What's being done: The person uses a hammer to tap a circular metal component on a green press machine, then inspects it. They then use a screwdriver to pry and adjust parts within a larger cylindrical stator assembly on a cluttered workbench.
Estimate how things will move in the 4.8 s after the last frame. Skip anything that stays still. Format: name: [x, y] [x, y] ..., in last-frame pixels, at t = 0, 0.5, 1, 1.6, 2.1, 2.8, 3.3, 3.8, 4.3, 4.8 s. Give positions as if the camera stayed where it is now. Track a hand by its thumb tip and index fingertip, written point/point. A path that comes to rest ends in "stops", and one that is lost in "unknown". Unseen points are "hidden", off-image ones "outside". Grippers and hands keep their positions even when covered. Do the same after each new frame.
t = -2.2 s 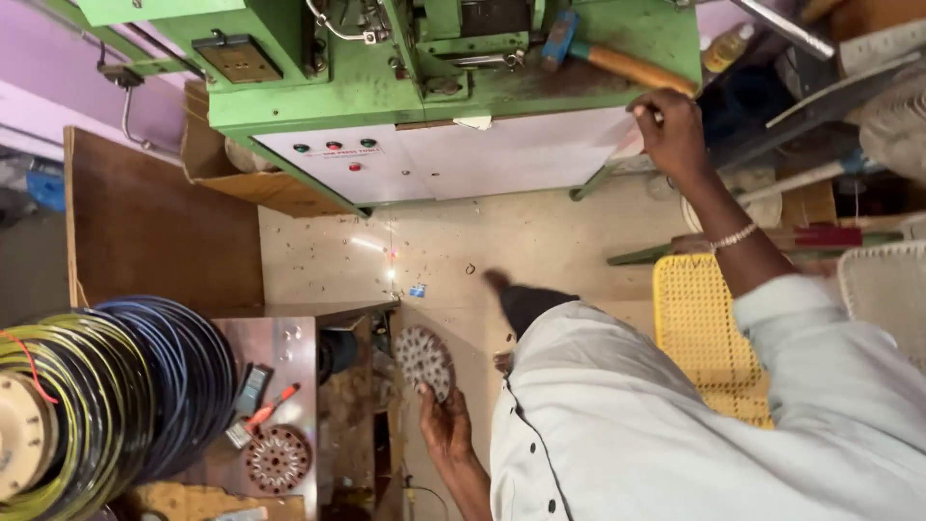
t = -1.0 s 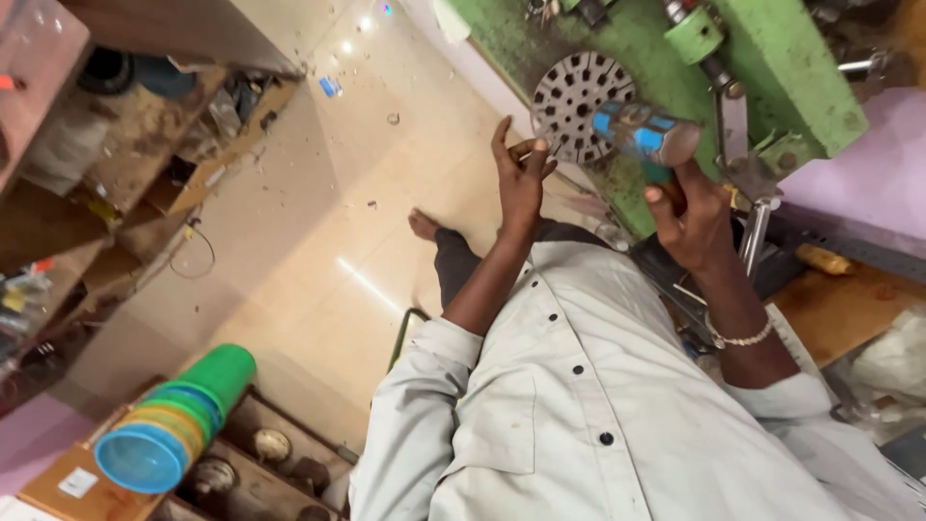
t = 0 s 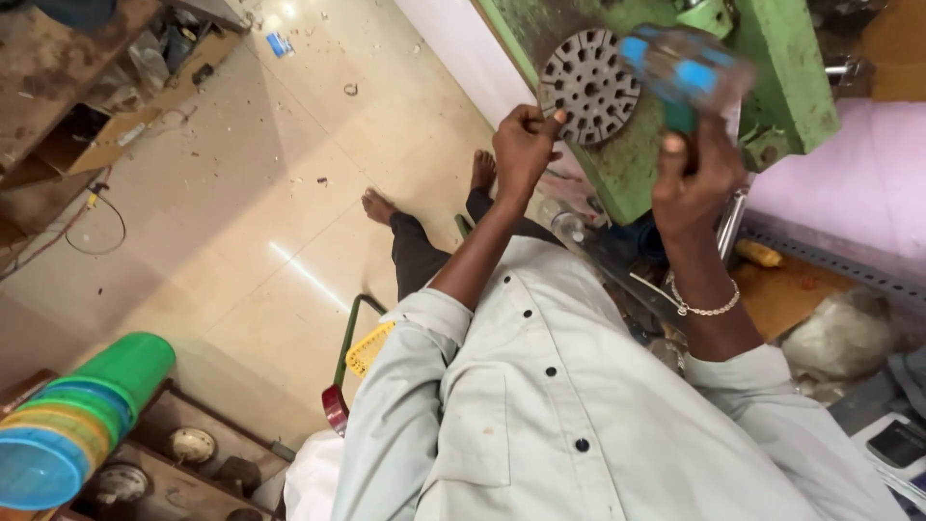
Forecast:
slotted gray metal stator disc: [590, 87] [597, 72] [598, 73] [595, 78] [614, 57] [569, 74] [564, 73] [561, 75] [553, 76] [531, 73]
blue-headed hammer with wooden handle: [683, 119] [722, 117] [641, 108] [662, 97] [670, 143] [690, 169] [641, 82] [634, 83] [634, 144] [702, 175]
left hand: [561, 112]/[552, 122] [563, 97]/[553, 109] [569, 97]/[559, 109] [568, 97]/[554, 114] [568, 97]/[559, 86] [522, 96]/[517, 92] [526, 96]/[523, 106] [526, 96]/[522, 105] [526, 128]/[548, 89] [500, 84]/[499, 81]
right hand: [664, 132]/[678, 95] [692, 120]/[716, 77] [647, 120]/[670, 81] [660, 118]/[679, 75] [675, 145]/[670, 118] [685, 189]/[693, 152] [636, 112]/[656, 70] [630, 103]/[647, 62] [638, 146]/[636, 119] [685, 186]/[697, 148]

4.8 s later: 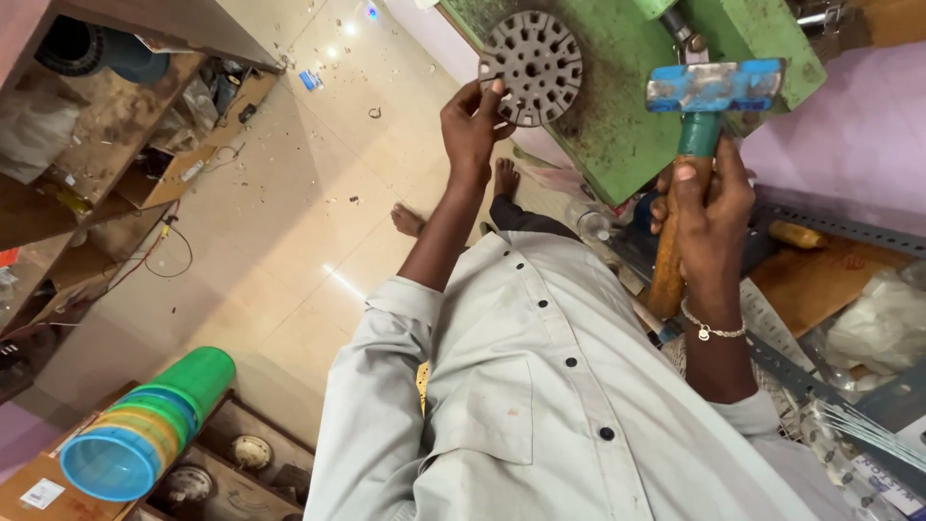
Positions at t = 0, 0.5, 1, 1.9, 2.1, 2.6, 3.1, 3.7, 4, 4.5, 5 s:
slotted gray metal stator disc: [531, 68] [531, 82] [545, 85] [540, 70] [543, 77] [550, 69] [542, 73] [549, 77] [492, 126] [450, 190] [444, 229]
blue-headed hammer with wooden handle: [696, 152] [620, 126] [602, 111] [556, 95] [589, 81] [575, 103] [596, 90] [613, 183] [628, 148] [614, 201] [614, 201]
left hand: [501, 80]/[502, 78] [516, 108]/[489, 83] [525, 111]/[472, 72] [529, 103]/[464, 65] [531, 108]/[469, 72] [517, 103]/[510, 90] [510, 102]/[520, 107] [518, 102]/[520, 108] [463, 155]/[465, 151] [425, 215]/[421, 205] [438, 262]/[398, 222]
right hand: [679, 164]/[693, 127] [609, 141]/[618, 116] [609, 119]/[621, 75] [585, 109]/[592, 68] [605, 96]/[615, 56] [591, 120]/[601, 79] [608, 110]/[616, 69] [631, 168]/[616, 162] [648, 146]/[651, 132] [485, 171]/[484, 135] [470, 230]/[464, 202]

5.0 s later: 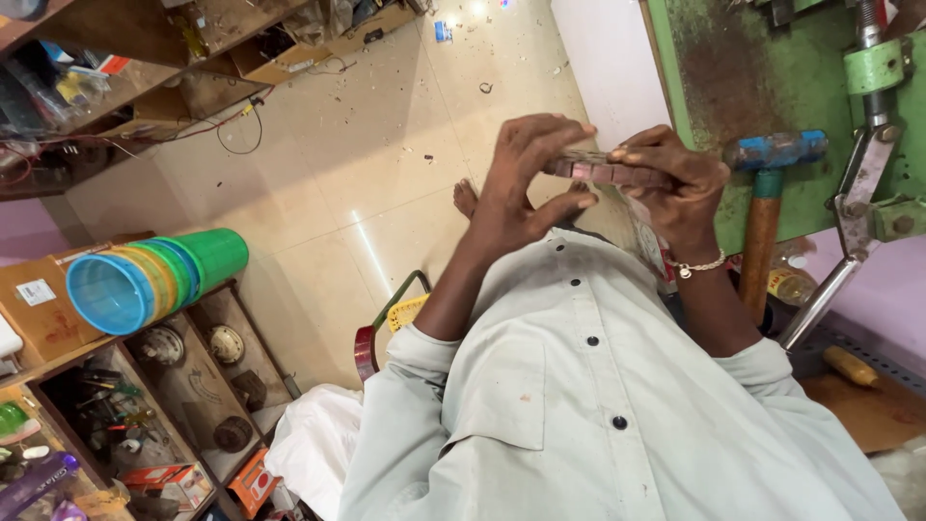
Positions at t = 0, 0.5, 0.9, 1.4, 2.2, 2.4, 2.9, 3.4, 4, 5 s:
slotted gray metal stator disc: [608, 172] [616, 206] [572, 191] [561, 193] [545, 190] [536, 189] [506, 157] [563, 137] [555, 141] [538, 145]
left hand: [593, 201]/[584, 141] [594, 223]/[592, 188] [548, 176]/[544, 149] [537, 186]/[533, 168] [523, 200]/[514, 179] [498, 180]/[497, 164] [472, 165]/[475, 155] [556, 229]/[546, 176] [539, 177]/[524, 144] [502, 183]/[487, 135]
right hand: [621, 187]/[627, 157] [647, 241]/[633, 173] [625, 202]/[595, 164] [609, 206]/[579, 157] [597, 203]/[572, 166] [614, 188]/[560, 150] [544, 162]/[551, 95] [672, 81]/[575, 58] [618, 91]/[573, 88] [582, 161]/[570, 154]

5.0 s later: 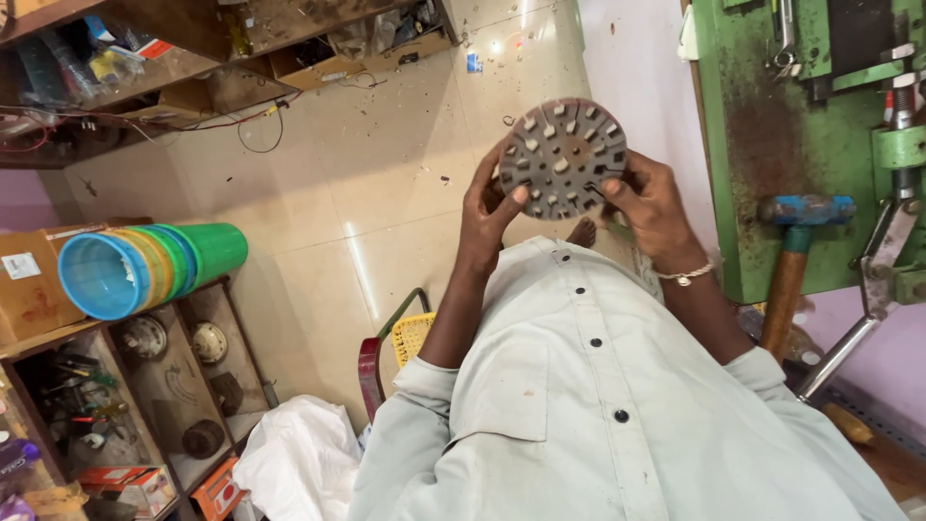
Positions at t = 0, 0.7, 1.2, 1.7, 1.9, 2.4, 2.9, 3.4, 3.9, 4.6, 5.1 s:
slotted gray metal stator disc: [563, 159] [541, 161] [554, 214] [563, 211] [564, 214] [551, 206] [531, 183] [546, 224] [550, 220] [522, 195] [510, 187]
left hand: [525, 191]/[513, 144] [504, 169]/[504, 151] [542, 224]/[539, 194] [556, 224]/[552, 198] [555, 223]/[551, 202] [531, 218]/[533, 196] [473, 183]/[484, 162] [549, 250]/[534, 209] [546, 231]/[530, 213] [523, 205]/[499, 184] [474, 175]/[471, 157]
right hand: [604, 179]/[591, 172] [592, 188]/[570, 166] [580, 216]/[579, 190] [579, 232]/[585, 192] [573, 226]/[587, 198] [571, 221]/[570, 182] [567, 191]/[570, 172] [565, 211]/[562, 197] [570, 200]/[569, 193] [584, 209]/[575, 140] [560, 186]/[560, 152]

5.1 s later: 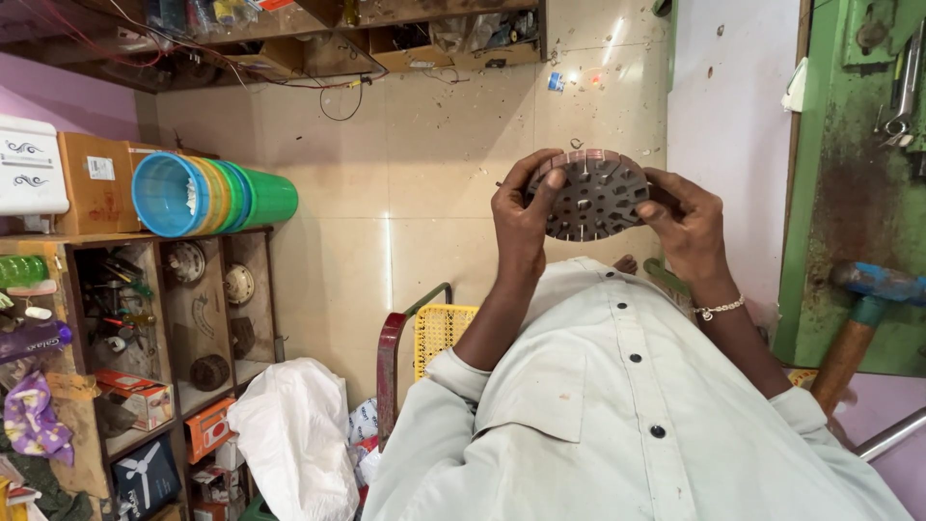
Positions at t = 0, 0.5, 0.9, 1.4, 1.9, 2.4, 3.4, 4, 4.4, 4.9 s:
slotted gray metal stator disc: [587, 194] [587, 203] [569, 205] [582, 213] [626, 176] [638, 197] [618, 175] [589, 171] stops
left hand: [560, 172]/[558, 155] [575, 216]/[568, 185] [555, 201]/[544, 179] [562, 192]/[555, 179] [552, 177]/[592, 140] [627, 183]/[630, 136] [559, 219]/[583, 163] [537, 212]/[557, 189] [534, 225]/[561, 204] [524, 208]/[552, 198]
right hand: [639, 205]/[642, 173] [641, 213]/[649, 181] [692, 241]/[670, 215] [703, 217]/[668, 191] [671, 171]/[650, 166] [645, 200]/[628, 201] [682, 171]/[643, 168] [673, 180]/[620, 173] [666, 181]/[616, 175] [658, 184]/[624, 181]

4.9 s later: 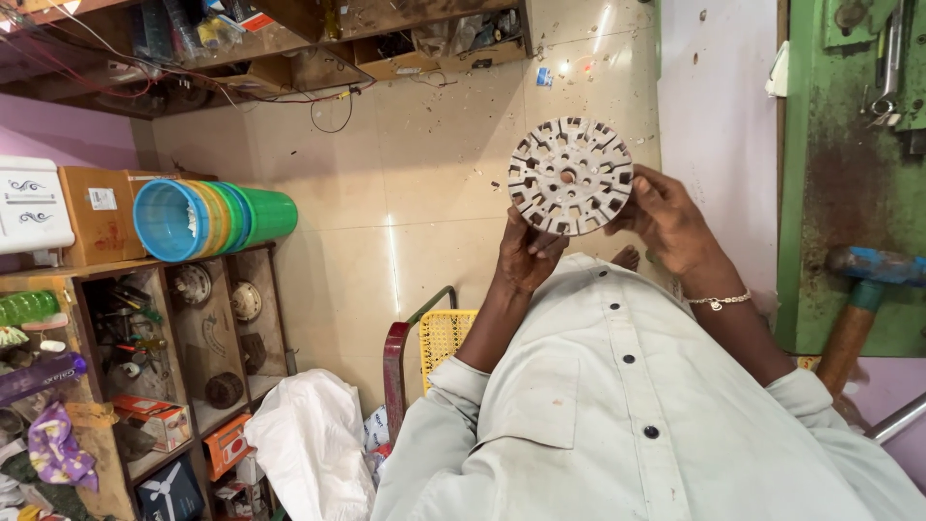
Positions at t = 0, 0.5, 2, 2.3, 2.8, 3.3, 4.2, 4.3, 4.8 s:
slotted gray metal stator disc: [570, 177] [591, 178] [622, 175] [592, 132] [362, 107] [192, 3] outside outside outside
left hand: [512, 212]/[539, 200] [523, 189]/[550, 156] [584, 186]/[595, 191] [507, 171]/[519, 173] [356, 121]/[329, 91] outside/[168, 1] outside outside outside
right hand: [640, 179]/[609, 178] [672, 169]/[653, 172] [636, 172]/[644, 154] [608, 119]/[616, 100] [396, 94]/[399, 76] outside outside outside outside

